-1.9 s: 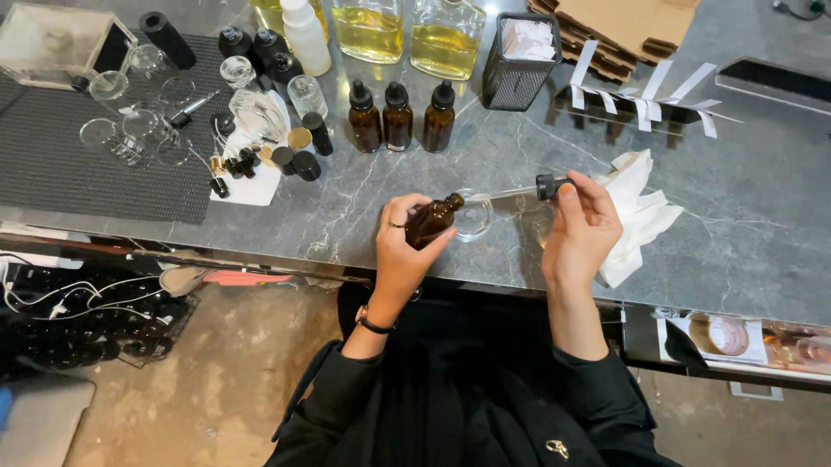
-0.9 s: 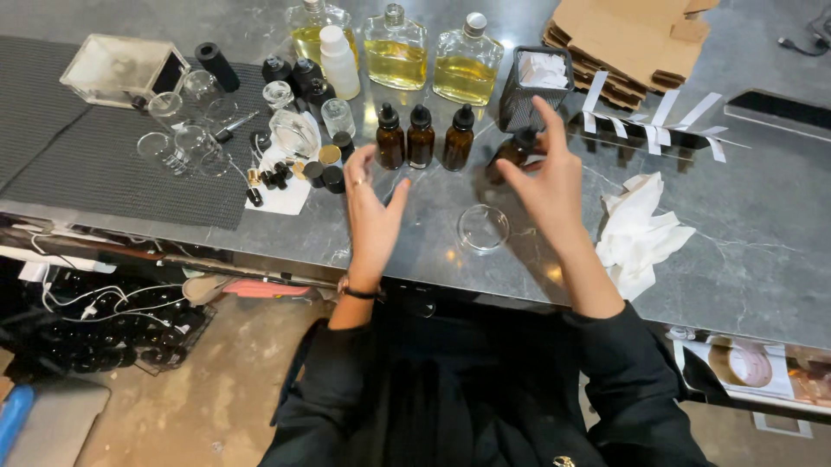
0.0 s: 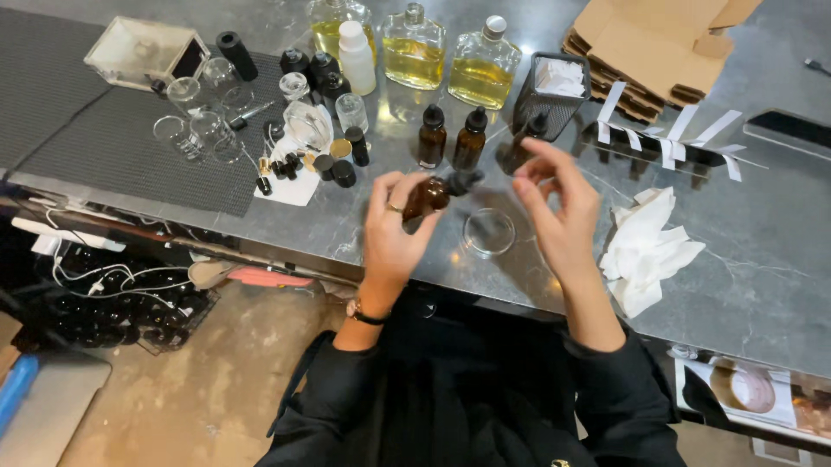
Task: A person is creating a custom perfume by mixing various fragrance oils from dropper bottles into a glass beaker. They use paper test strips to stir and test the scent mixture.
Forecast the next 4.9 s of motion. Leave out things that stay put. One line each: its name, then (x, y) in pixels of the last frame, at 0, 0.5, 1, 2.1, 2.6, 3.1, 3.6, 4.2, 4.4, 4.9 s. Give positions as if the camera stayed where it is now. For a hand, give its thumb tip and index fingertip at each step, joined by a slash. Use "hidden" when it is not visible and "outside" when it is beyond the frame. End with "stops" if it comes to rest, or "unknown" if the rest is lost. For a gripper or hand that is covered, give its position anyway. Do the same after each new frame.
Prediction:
amber glass bottle: (426, 198) (464, 234) (476, 242) (422, 213) (422, 217) (422, 220) (430, 222) (435, 215) (433, 209) (424, 206)
black-capped glass dropper: (458, 184) (514, 238) (538, 240) (566, 234) (564, 236) (565, 231) (538, 203) (470, 197) (538, 179) (564, 217)
left hand: (440, 207)/(421, 172) (450, 229)/(455, 207) (463, 242)/(467, 228) (444, 222)/(423, 193) (443, 226)/(422, 197) (443, 227)/(421, 198) (449, 234)/(433, 202) (452, 230)/(439, 193) (448, 226)/(436, 191) (443, 219)/(426, 187)
right hand: (518, 168)/(536, 131) (529, 237)/(532, 227) (548, 237)/(555, 225) (582, 234)/(590, 230) (579, 235)/(588, 230) (579, 232)/(588, 227) (556, 199)/(565, 192) (471, 196)/(473, 183) (549, 176)/(556, 165) (579, 213)/(588, 207)

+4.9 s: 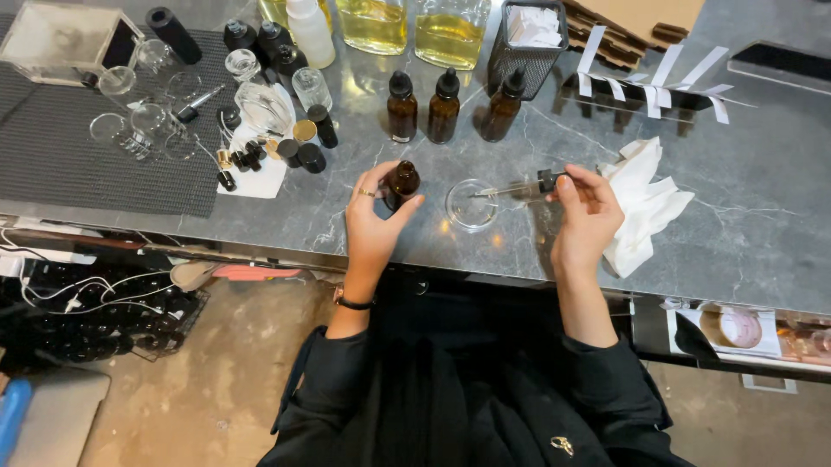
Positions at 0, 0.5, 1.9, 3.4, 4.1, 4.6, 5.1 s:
amber glass bottle: (399, 185) (401, 189) (400, 192) (351, 109) (362, 107) stops
black-capped glass dropper: (547, 182) (548, 182) (549, 182) (342, 78) (354, 76) stops
left hand: (421, 197)/(399, 165) (423, 199)/(401, 167) (422, 204)/(397, 172) (370, 119)/(335, 89) (366, 107)/(328, 63) (355, 105)/(337, 75) (350, 103)/(346, 79)
right hand: (562, 175)/(571, 168) (563, 178)/(571, 169) (564, 177)/(573, 170) (626, 189)/(624, 175) (532, 28)/(537, 31) (563, 14)/outside (575, 25)/(555, 22)

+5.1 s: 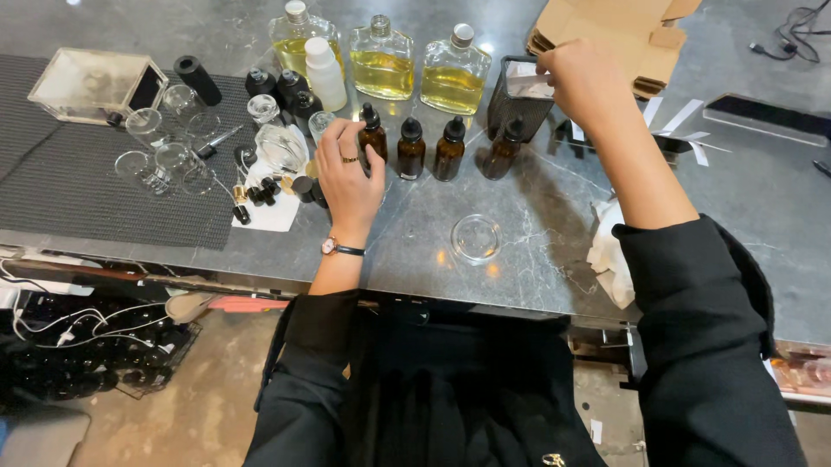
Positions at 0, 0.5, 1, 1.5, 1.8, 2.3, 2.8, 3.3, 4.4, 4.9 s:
white paper test strip: (530, 80) (583, 143) (528, 241) (508, 246) (497, 247) (496, 256) (502, 244) (488, 251) (503, 246) (495, 244)
left hand: (364, 146)/(362, 126) (378, 158)/(388, 146) (500, 274)/(461, 211) (489, 270)/(464, 213) (499, 270)/(467, 217) (495, 267)/(461, 217) (496, 268)/(464, 219) (496, 267)/(464, 220) (497, 271)/(466, 223) (503, 271)/(464, 221)
right hand: (566, 80)/(548, 77) (597, 169)/(609, 161) (554, 246)/(537, 236) (530, 260)/(523, 246) (522, 260)/(516, 251) (518, 274)/(511, 265) (524, 262)/(517, 253) (515, 263)/(506, 256) (527, 263)/(515, 253) (520, 261)/(511, 251)

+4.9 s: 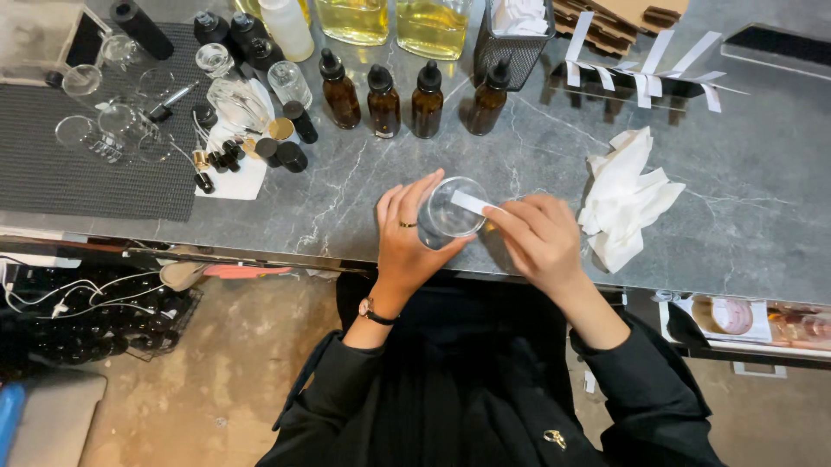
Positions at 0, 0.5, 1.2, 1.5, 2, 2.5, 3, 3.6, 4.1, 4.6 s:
white paper test strip: (471, 204) (459, 217) (455, 232) (455, 239) (478, 224) (469, 212) (453, 221) (474, 225) (479, 214) (472, 207)
left hand: (481, 233)/(435, 178) (479, 233)/(433, 181) (471, 234)/(432, 188) (475, 238)/(428, 192) (475, 237)/(429, 196) (476, 234)/(431, 193) (474, 230)/(429, 191) (476, 235)/(431, 194) stops
right hand: (499, 221)/(489, 211) (489, 230)/(479, 222) (488, 249)/(473, 240) (486, 251)/(475, 239) (499, 234)/(485, 225) (501, 236)/(490, 216) (491, 236)/(472, 226) (503, 244)/(488, 231) (502, 235)/(494, 224) (497, 226)/(491, 216)

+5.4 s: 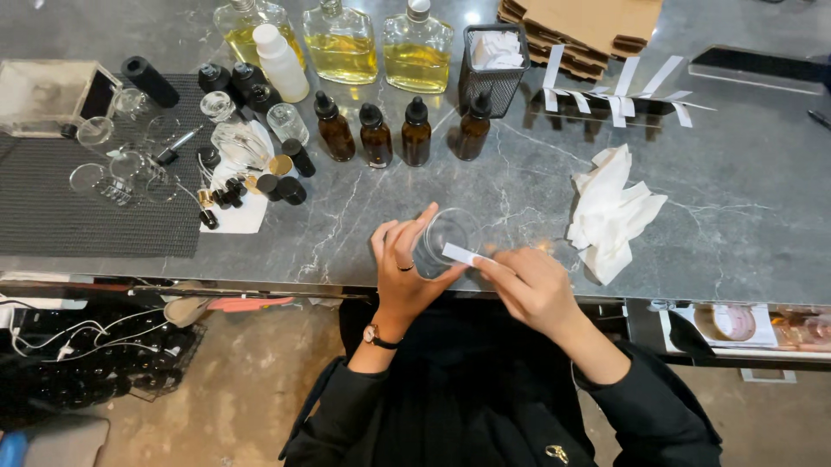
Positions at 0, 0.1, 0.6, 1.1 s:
white paper test strip: (461, 254) (471, 237) (484, 235) (513, 234)
right hand: (484, 271)/(475, 262) (494, 255)/(485, 244) (508, 254)/(499, 242) (524, 239)/(528, 227)

